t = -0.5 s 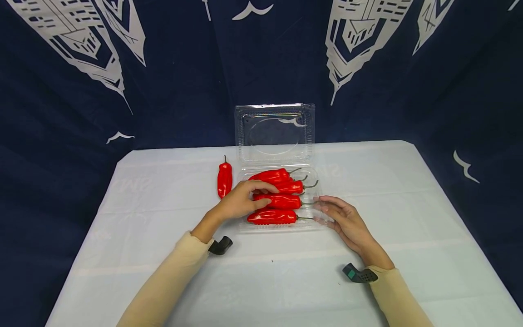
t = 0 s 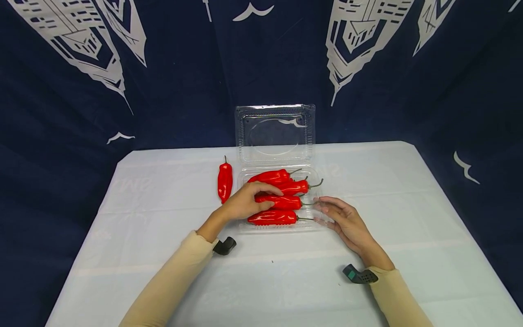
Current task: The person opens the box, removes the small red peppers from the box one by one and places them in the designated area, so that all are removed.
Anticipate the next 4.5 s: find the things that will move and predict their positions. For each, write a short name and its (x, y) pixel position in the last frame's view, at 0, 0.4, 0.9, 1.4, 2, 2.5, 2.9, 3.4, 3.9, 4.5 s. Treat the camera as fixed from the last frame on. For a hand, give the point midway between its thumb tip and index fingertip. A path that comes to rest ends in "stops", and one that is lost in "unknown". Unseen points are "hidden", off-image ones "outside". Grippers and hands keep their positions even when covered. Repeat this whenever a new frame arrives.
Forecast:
small red pepper: (279, 203) (281, 203) (282, 204) (283, 205) (283, 204) (282, 202) (274, 198) (263, 192) (252, 186) (217, 167)
left hand: (283, 201) (285, 206) (287, 206) (291, 208) (291, 206) (289, 204) (281, 199) (270, 194) (257, 186) (222, 166)

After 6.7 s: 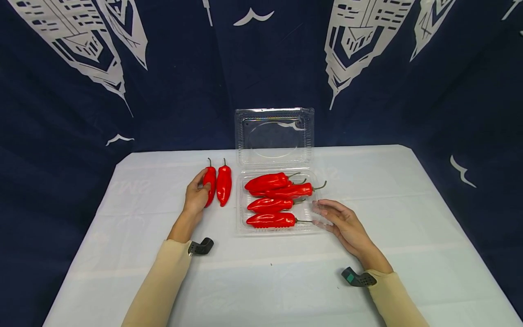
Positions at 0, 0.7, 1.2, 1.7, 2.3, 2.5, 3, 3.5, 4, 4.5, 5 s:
left hand: (214, 176) (218, 177) (218, 175) (218, 175) (213, 176) (211, 174) (219, 167) (229, 167) (250, 167) (265, 178) (275, 182)

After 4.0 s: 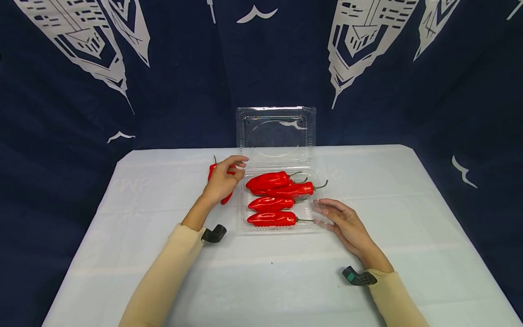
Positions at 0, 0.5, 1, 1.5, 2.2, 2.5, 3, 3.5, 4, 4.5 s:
small red pepper: (269, 181) (269, 181) (272, 182) (274, 184) (273, 189) (270, 189) (269, 186) (264, 183) (254, 182) (234, 185)
left hand: (251, 166) (267, 177) (276, 181) (279, 184) (280, 187) (280, 188) (278, 185) (274, 186) (262, 185) (242, 186)

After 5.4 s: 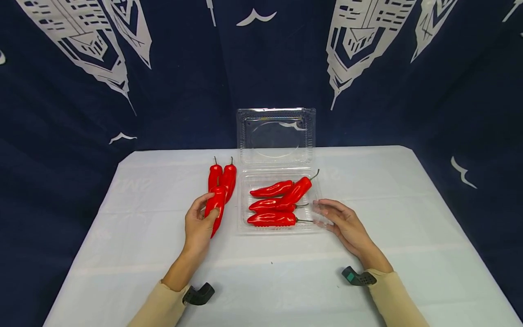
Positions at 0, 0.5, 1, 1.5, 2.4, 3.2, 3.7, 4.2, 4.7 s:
small red pepper: (216, 211) (217, 224) (220, 228) (222, 229) (223, 233) (224, 233) stops
left hand: (222, 201) (225, 215) (226, 220) (229, 222) (230, 224) (231, 224) (227, 220) (226, 212) (233, 200)

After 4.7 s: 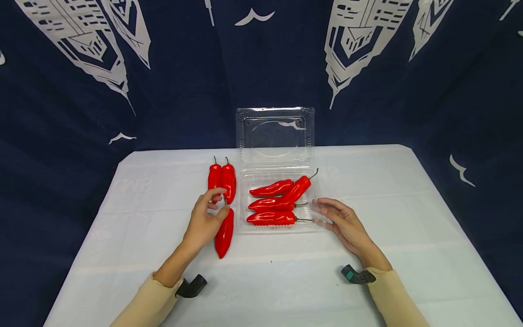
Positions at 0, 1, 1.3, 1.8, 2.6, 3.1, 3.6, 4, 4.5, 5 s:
small red pepper: (293, 193) (293, 193) (293, 193) (293, 193) (296, 193) (295, 195) (295, 195) (294, 194) (290, 190) (284, 187)
left hand: (232, 199) (273, 184) (287, 179) (300, 180) (308, 192) (307, 193) (305, 193) (304, 192) (301, 188) (294, 184)

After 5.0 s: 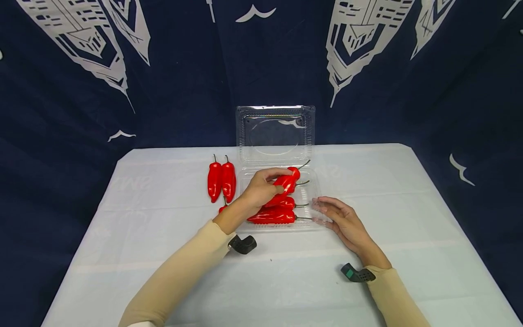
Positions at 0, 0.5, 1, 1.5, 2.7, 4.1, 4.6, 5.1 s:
small red pepper: (284, 186) (267, 187) (239, 195) (211, 206) (206, 228) stops
left hand: (295, 183) (277, 182) (248, 187) (220, 195) (213, 218) (215, 217) (211, 214) (211, 206)

